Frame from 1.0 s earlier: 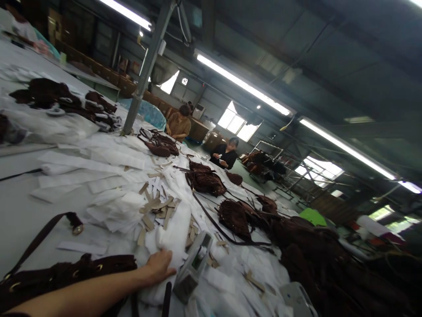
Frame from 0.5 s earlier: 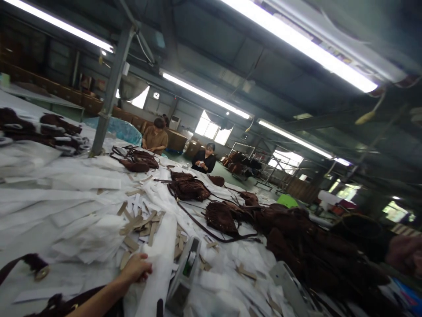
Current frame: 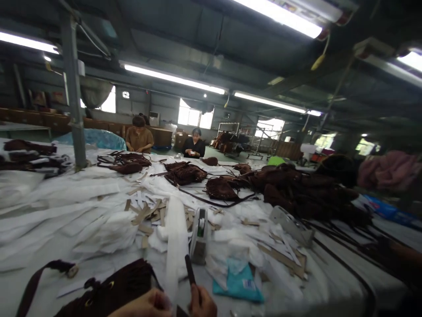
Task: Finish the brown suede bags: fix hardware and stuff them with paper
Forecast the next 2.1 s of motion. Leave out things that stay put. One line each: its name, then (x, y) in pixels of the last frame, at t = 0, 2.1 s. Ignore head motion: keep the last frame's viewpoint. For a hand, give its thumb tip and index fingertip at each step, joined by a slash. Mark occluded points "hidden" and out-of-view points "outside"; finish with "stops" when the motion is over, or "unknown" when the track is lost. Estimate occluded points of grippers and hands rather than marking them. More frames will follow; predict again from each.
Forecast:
brown suede bag with strap: (112, 291) (106, 302)
left hand: outside (172, 299)/outside
right hand: (192, 281)/(189, 292) outside

